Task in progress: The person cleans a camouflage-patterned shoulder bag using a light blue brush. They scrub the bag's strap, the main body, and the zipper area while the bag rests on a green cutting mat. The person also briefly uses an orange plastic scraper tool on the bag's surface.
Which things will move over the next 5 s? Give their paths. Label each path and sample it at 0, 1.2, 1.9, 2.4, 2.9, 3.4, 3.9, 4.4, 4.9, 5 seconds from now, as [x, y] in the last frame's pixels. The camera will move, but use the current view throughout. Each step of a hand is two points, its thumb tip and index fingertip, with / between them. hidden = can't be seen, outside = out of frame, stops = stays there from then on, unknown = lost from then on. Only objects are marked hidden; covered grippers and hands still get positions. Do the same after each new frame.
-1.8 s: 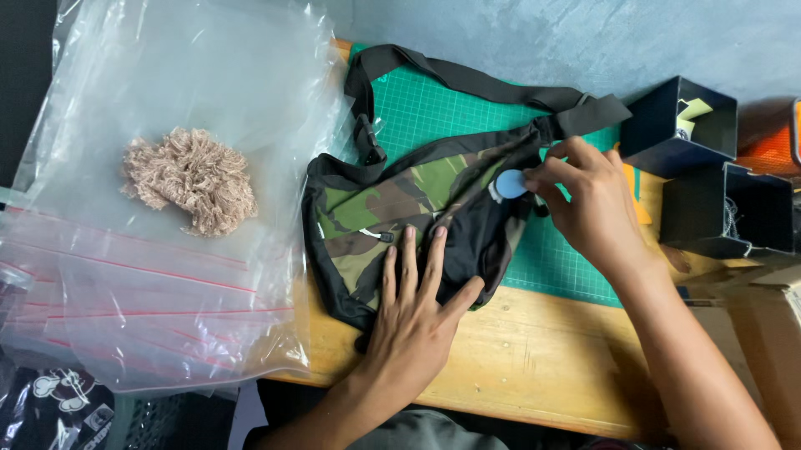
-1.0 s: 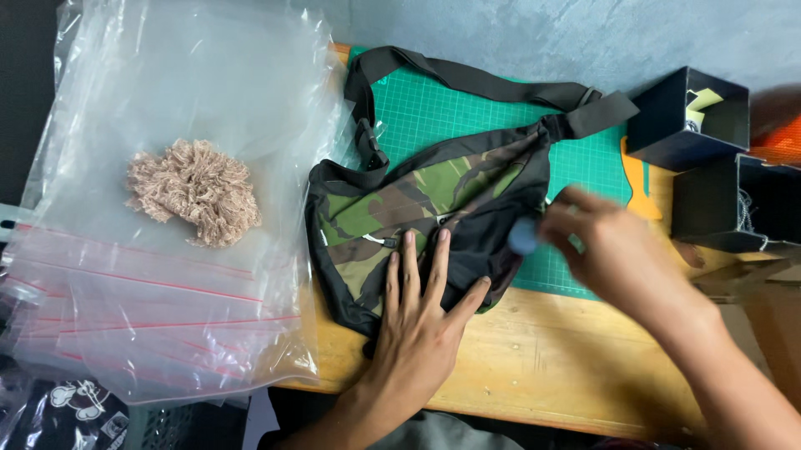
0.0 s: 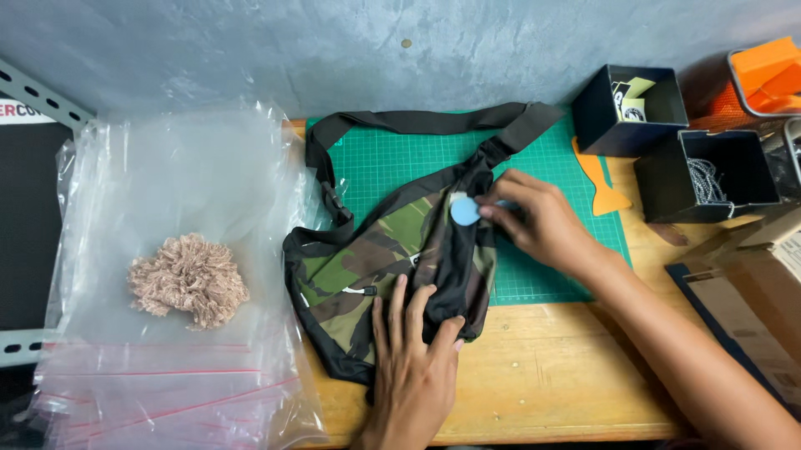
camouflage shoulder bag: [394, 269] [401, 271] [403, 271] [407, 269] [405, 271] [407, 272] [408, 273] [406, 275] [448, 275] [404, 263]
light blue brush: [473, 210] [488, 189] [488, 167] [492, 193] [499, 162] [501, 152] [490, 164] [516, 141] [513, 136] [529, 139]
left hand: [454, 343]/[459, 322] [456, 337]/[468, 332] [459, 339]/[468, 334] [457, 342]/[473, 332] [450, 344]/[471, 335] [450, 349]/[469, 339] [453, 351]/[465, 342] [454, 352]/[462, 342] [511, 403]/[506, 357] [502, 324]/[503, 313]
right hand: [481, 211]/[484, 209] [505, 193]/[504, 195] [498, 166]/[504, 165] [506, 186]/[507, 192] [513, 163]/[516, 164] [514, 154]/[516, 153] [500, 167]/[510, 167] [527, 141]/[533, 140] [520, 135]/[529, 142] [503, 157]/[540, 173]

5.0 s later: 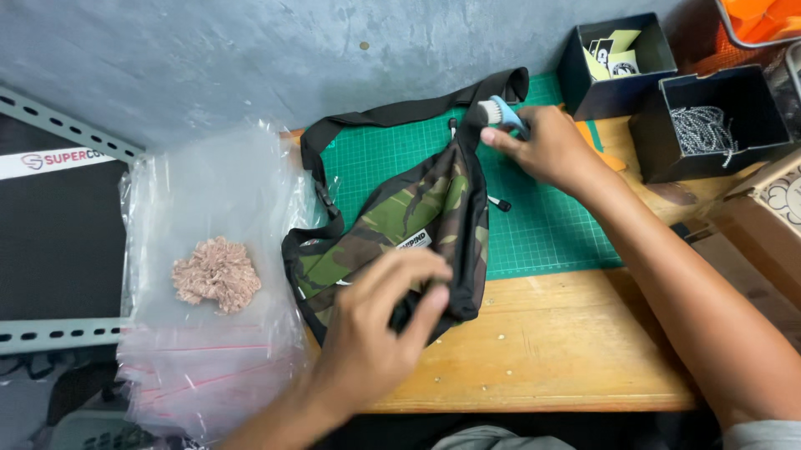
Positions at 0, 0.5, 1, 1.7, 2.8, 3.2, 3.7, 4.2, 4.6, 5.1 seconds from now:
camouflage shoulder bag: [398, 247] [413, 271] [411, 275] [408, 275] [408, 278] [409, 278] [410, 278] [408, 277] [403, 276] [411, 304]
light blue brush: [504, 114] [520, 167] [477, 167] [471, 151] [459, 180] [458, 158] [459, 165] [501, 214] [529, 124] [499, 179]
left hand: [440, 289]/[445, 279] [456, 179]/[455, 160] [448, 187]/[454, 167] [436, 185]/[447, 158] [434, 185]/[448, 159] [433, 184]/[440, 149] [435, 185]/[444, 150] [433, 180]/[443, 151] [455, 203]/[469, 140] [464, 229]/[485, 193]
right hand: [481, 135]/[523, 146] [509, 204]/[514, 161] [486, 172]/[473, 155] [480, 153]/[472, 149] [460, 177]/[456, 174] [469, 161]/[466, 158] [466, 171]/[461, 156] [501, 212]/[489, 217] [538, 128]/[538, 120] [505, 180]/[502, 173]

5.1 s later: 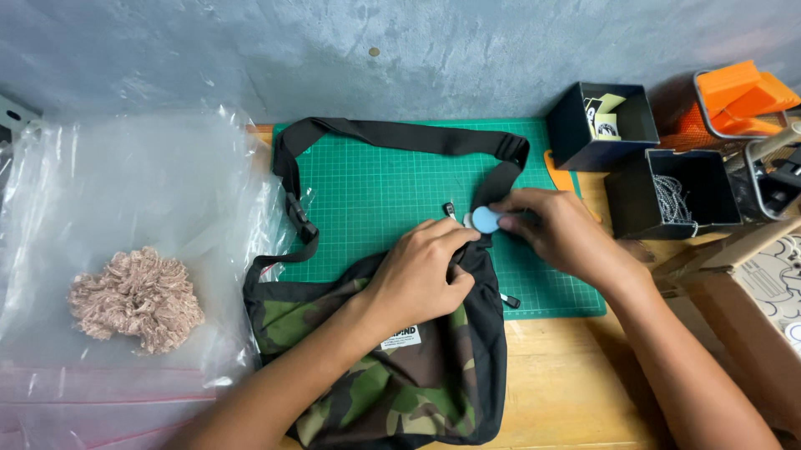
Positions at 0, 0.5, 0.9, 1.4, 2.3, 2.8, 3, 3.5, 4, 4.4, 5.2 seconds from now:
light blue brush: [492, 220] [495, 178] [503, 166] [503, 153] [488, 210] [490, 177] [497, 140] [513, 147] [508, 163] [497, 225] [506, 176]
left hand: [456, 270]/[481, 234] [457, 278]/[477, 245] [458, 277]/[475, 244] [461, 277]/[476, 242] [464, 273]/[482, 236] stops
right hand: [498, 222]/[496, 214] [499, 181]/[500, 181] [511, 172]/[509, 163] [508, 161]/[509, 150] [497, 210]/[501, 213] [495, 182]/[496, 176] [509, 150]/[509, 143] [512, 165]/[517, 147] [510, 167]/[512, 159] [501, 229]/[499, 216] [507, 182]/[513, 171]

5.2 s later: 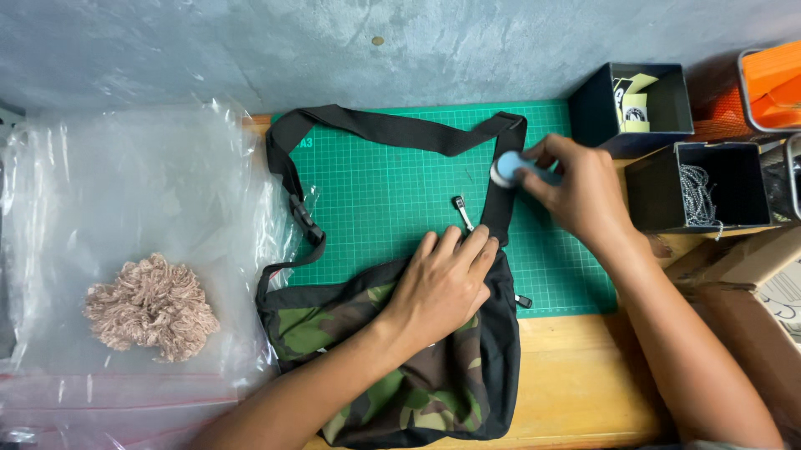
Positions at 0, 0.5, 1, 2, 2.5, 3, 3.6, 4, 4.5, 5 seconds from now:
camouflage shoulder bag: [403, 351] [401, 352] [401, 351] [400, 346] [399, 345] [399, 342] [381, 420] [398, 401] [401, 393] [389, 390]
light blue brush: [519, 167] [508, 225] [516, 147] [542, 163] [541, 131] [510, 152] [523, 269] [466, 296] [469, 296] [462, 244]
left hand: [478, 277]/[493, 240] [477, 277]/[490, 239] [475, 274]/[490, 239] [463, 235]/[463, 240] [449, 227]/[448, 216] [449, 231]/[462, 223] [481, 279]/[479, 280] unknown
right hand: [520, 174]/[528, 162] [510, 230]/[515, 217] [513, 154]/[521, 140] [541, 181]/[538, 135] [539, 141]/[533, 106] [510, 160]/[510, 150] [486, 267]/[487, 254] [472, 315]/[446, 256] [475, 315]/[452, 269] [474, 261]/[459, 238]

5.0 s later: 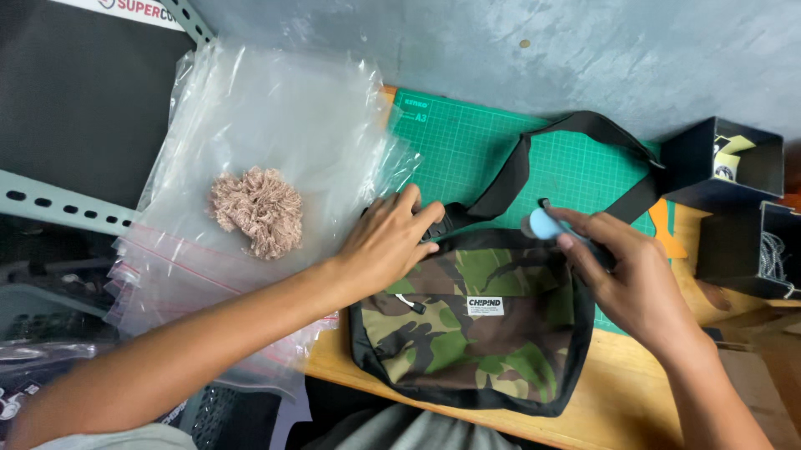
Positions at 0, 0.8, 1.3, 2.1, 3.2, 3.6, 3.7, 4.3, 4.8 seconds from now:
camouflage shoulder bag: [469, 319] [458, 327] [468, 328] [486, 320] [491, 322] [491, 324] [492, 323] [489, 312] [484, 314]
light blue brush: [553, 228] [503, 178] [480, 205] [518, 163] [644, 152] [617, 153] [641, 152] [636, 198] [474, 191]
left hand: [428, 248]/[436, 219] [401, 221]/[433, 226] [461, 228]/[453, 201] [389, 221]/[382, 205] [350, 221]/[361, 197] [368, 224]/[359, 198] [371, 211]/[349, 192] [411, 228]/[428, 213] [421, 222]/[422, 212]
right hand: [560, 244]/[551, 222] [519, 186]/[505, 169] [487, 215]/[484, 200] [525, 175]/[521, 163] [627, 166]/[656, 131] [631, 168]/[633, 140] [654, 164]/[660, 140] [648, 211]/[645, 175] [477, 200]/[470, 190]

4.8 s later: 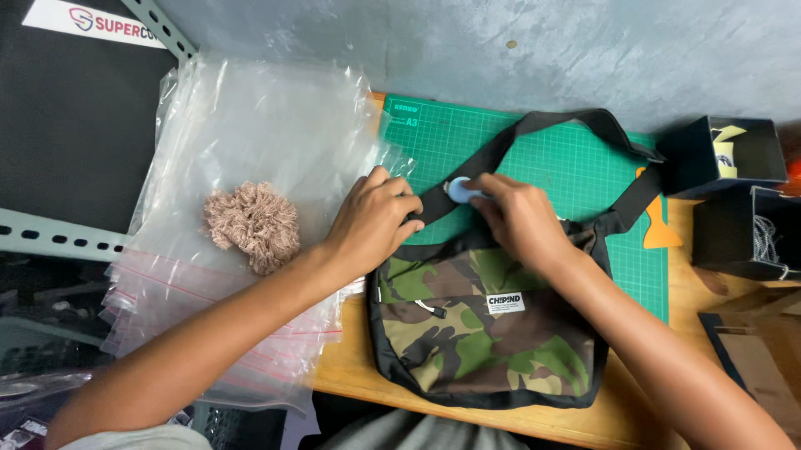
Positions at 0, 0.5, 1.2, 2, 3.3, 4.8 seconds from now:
camouflage shoulder bag: [488, 316] [487, 318] [491, 326] [506, 333] [528, 337] [523, 346]
light blue brush: [468, 191] [492, 162] [497, 168] [453, 207] [421, 219] [530, 170]
left hand: [417, 225]/[417, 215] [421, 226]/[420, 213] [420, 220]/[432, 195] [430, 220]/[429, 198] [438, 176]/[430, 178] [468, 162]/[472, 189]
right hand: [472, 200]/[464, 190] [505, 167]/[502, 165] [501, 180]/[508, 174] [456, 216]/[448, 206] [425, 226]/[412, 212] [531, 181]/[529, 154]

